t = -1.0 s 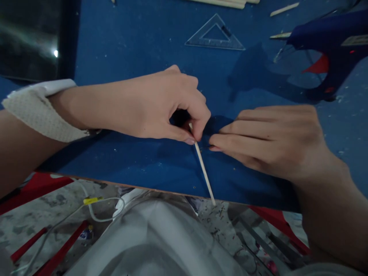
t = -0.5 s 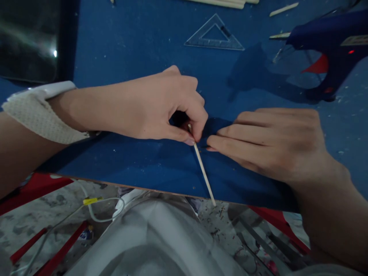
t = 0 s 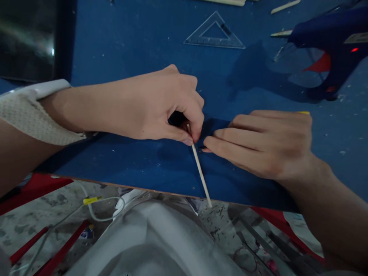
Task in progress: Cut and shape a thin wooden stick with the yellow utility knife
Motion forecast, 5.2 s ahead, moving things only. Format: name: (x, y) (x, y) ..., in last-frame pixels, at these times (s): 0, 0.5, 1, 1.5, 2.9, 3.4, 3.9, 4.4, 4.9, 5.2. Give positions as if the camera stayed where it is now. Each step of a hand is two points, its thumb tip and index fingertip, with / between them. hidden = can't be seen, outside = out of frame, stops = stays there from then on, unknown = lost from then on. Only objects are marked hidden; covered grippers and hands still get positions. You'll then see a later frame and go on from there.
thin wooden stick: (200, 166) (217, 149) (218, 116) (214, 126) (225, 107) (250, 110) (250, 107) (253, 107) (227, 116) (199, 139)
short wooden stick piece: hidden hidden hidden hidden hidden (200, 48) outside outside outside outside
yellow utility knife: (304, 113) (242, 128) (316, 103) (312, 107) (311, 112) (307, 117) (298, 118) (305, 119) (291, 120) (290, 115)
clear plastic set square: (215, 34) (215, 34) (215, 34) (215, 34) (215, 34) (215, 34) (215, 34) (215, 34) (215, 34) (203, 47)
left hand: (198, 141)/(187, 145) (211, 123)/(198, 128) (209, 117)/(204, 115) (215, 127)/(203, 129) (204, 106)/(216, 110) (190, 47)/(185, 45) outside (118, 8)/(97, 3) (163, 46)/(182, 44) (178, 75)/(206, 59)
right hand: (204, 140)/(208, 148) (221, 125)/(216, 114) (220, 118)/(215, 122) (221, 124)/(211, 129) (232, 113)/(208, 109) (253, 109)/(226, 110) (253, 105)/(227, 106) (255, 107)/(231, 111) (235, 118)/(212, 112) (202, 140)/(186, 129)

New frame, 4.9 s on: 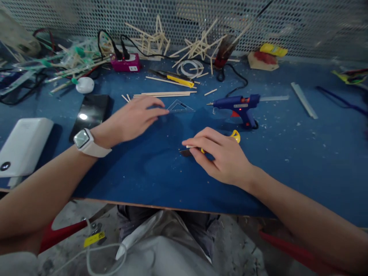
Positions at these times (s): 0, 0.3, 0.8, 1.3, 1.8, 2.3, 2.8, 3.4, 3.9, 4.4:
thin wooden stick: (189, 146) (179, 162) (184, 160) (181, 162) (187, 160) (182, 161) stops
yellow utility knife: (217, 145) (221, 142) (207, 150) (230, 142) (223, 147) (220, 152) (221, 152) (234, 138) (216, 147) (219, 143)
clear plastic set square: (179, 107) (174, 114) (173, 128) (174, 133) (176, 134) (181, 151) (183, 154) (184, 172) stops
left hand: (155, 115)/(165, 112) (163, 128)/(178, 118) (163, 128)/(174, 119) (165, 129)/(175, 127) (169, 130)/(177, 131) (175, 143)/(182, 143) (177, 146)/(188, 141) (176, 140)/(187, 141) (175, 155)/(180, 166) (178, 161)/(184, 173)
right hand: (192, 147)/(181, 145) (180, 163)/(171, 157) (190, 153)/(183, 149) (187, 157)/(185, 160) (192, 158)/(193, 156) (190, 157)/(186, 160) (190, 160)/(188, 163) (195, 170)/(192, 176) (189, 184)/(190, 183) (191, 177)/(190, 180)

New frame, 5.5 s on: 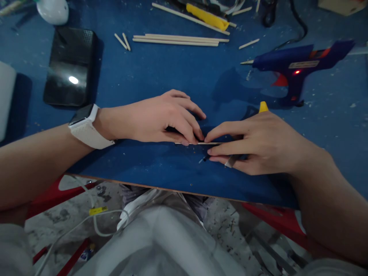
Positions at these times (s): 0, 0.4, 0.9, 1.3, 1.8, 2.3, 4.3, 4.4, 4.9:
yellow utility knife: (260, 114) (254, 141) (253, 142) (252, 143) (251, 141) (243, 144) (259, 131) (242, 108) (201, 129)
left hand: (191, 140)/(193, 154) (191, 140)/(192, 152) (193, 140)/(189, 153) (192, 140)/(191, 153) (191, 141)/(188, 152) (192, 139)/(186, 150) stops
right hand: (213, 150)/(210, 157) (221, 141)/(219, 148) (220, 142)/(217, 148) (219, 142)/(217, 148) (218, 137)/(210, 145) (216, 133)/(210, 145) (218, 121)/(213, 113) (210, 113)/(206, 111) (184, 107)/(191, 103)

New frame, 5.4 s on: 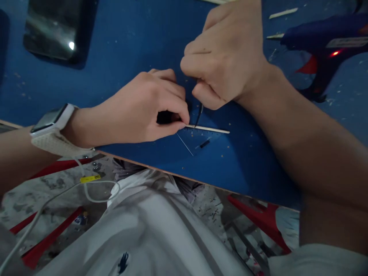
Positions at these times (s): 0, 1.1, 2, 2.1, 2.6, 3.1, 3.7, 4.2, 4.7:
yellow utility knife: (200, 111) (201, 110) (203, 113) (202, 114) (201, 113) (200, 119) (201, 117) (198, 115) (197, 117)
left hand: (189, 122)/(181, 131) (177, 121)/(185, 129) (183, 117)/(181, 128) (183, 117)/(182, 127) (186, 119)/(184, 128) (187, 117)/(182, 128) stops
right hand: (185, 86)/(196, 82) (200, 79)/(219, 72) (192, 86)/(210, 83) (191, 86)/(210, 83) (193, 84)/(214, 75) (180, 82)/(194, 80) (185, 83)/(189, 74) (179, 81)/(193, 85) (186, 90)/(199, 86)

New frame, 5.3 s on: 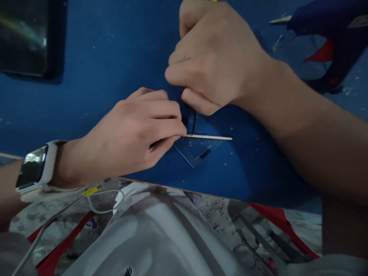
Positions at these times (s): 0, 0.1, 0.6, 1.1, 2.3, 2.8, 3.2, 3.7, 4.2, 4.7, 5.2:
thin wooden stick: (204, 136) (204, 137) (204, 136) (204, 137) (205, 137) (204, 136) (207, 138) (201, 137) (174, 117) (187, 123) (187, 130)
yellow utility knife: (194, 119) (194, 125) (194, 118) (198, 113) (196, 119) (193, 118) (217, 106) (235, 213) (247, 83) (248, 101) (210, 116)
clear plastic set square: (195, 150) (195, 150) (195, 150) (195, 150) (195, 150) (195, 150) (195, 150) (193, 185) (204, 80) (204, 98) (202, 97)
left hand: (183, 128)/(178, 137) (183, 128)/(179, 137) (181, 127)/(179, 138) (180, 129)/(179, 138) (180, 128)/(180, 141) (179, 128)/(179, 139) (180, 128)/(178, 136) (181, 123)/(181, 129) (157, 87)/(163, 98) (184, 94)/(184, 105) (185, 106)/(182, 120)
right hand: (176, 86)/(184, 96) (177, 88)/(187, 95) (180, 84)/(188, 94) (181, 78)/(200, 76) (185, 83)/(195, 84) (181, 84)/(190, 90) (171, 115)/(185, 100) (196, 191)/(191, 191) (206, 80)/(211, 66) (218, 112)/(214, 94) (205, 115)/(191, 111)

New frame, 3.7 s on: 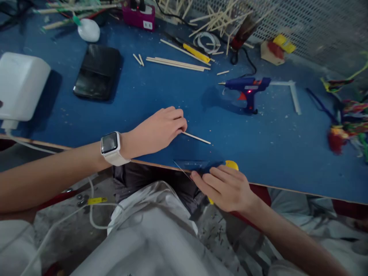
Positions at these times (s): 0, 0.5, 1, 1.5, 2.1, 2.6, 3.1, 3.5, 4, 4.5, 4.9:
thin wooden stick: (194, 137) (178, 124) (186, 127) (187, 130) (187, 132) stops
yellow utility knife: (221, 180) (214, 107) (215, 113) (198, 123) (194, 126) (192, 128) (191, 130) (191, 130) (189, 128) stops
clear plastic set square: (193, 169) (193, 105) (194, 113) stops
left hand: (181, 128)/(180, 134) (169, 106)/(170, 113) (184, 110)/(183, 117) (185, 116)/(182, 125) (186, 117)/(184, 129) (186, 118)/(180, 129) (187, 119)/(180, 130) (188, 121)/(180, 131) (191, 115)/(180, 131) (191, 116)/(177, 128) (195, 112)/(175, 130)
right hand: (195, 172)/(192, 175) (194, 105)/(195, 98) (203, 119)/(199, 111) (196, 123)/(187, 121) (195, 124)/(191, 128) (194, 124)/(187, 130) (194, 125)/(193, 131) (194, 123)/(193, 130) (194, 124)/(191, 126) (188, 126)/(193, 131) (194, 122)/(192, 127)

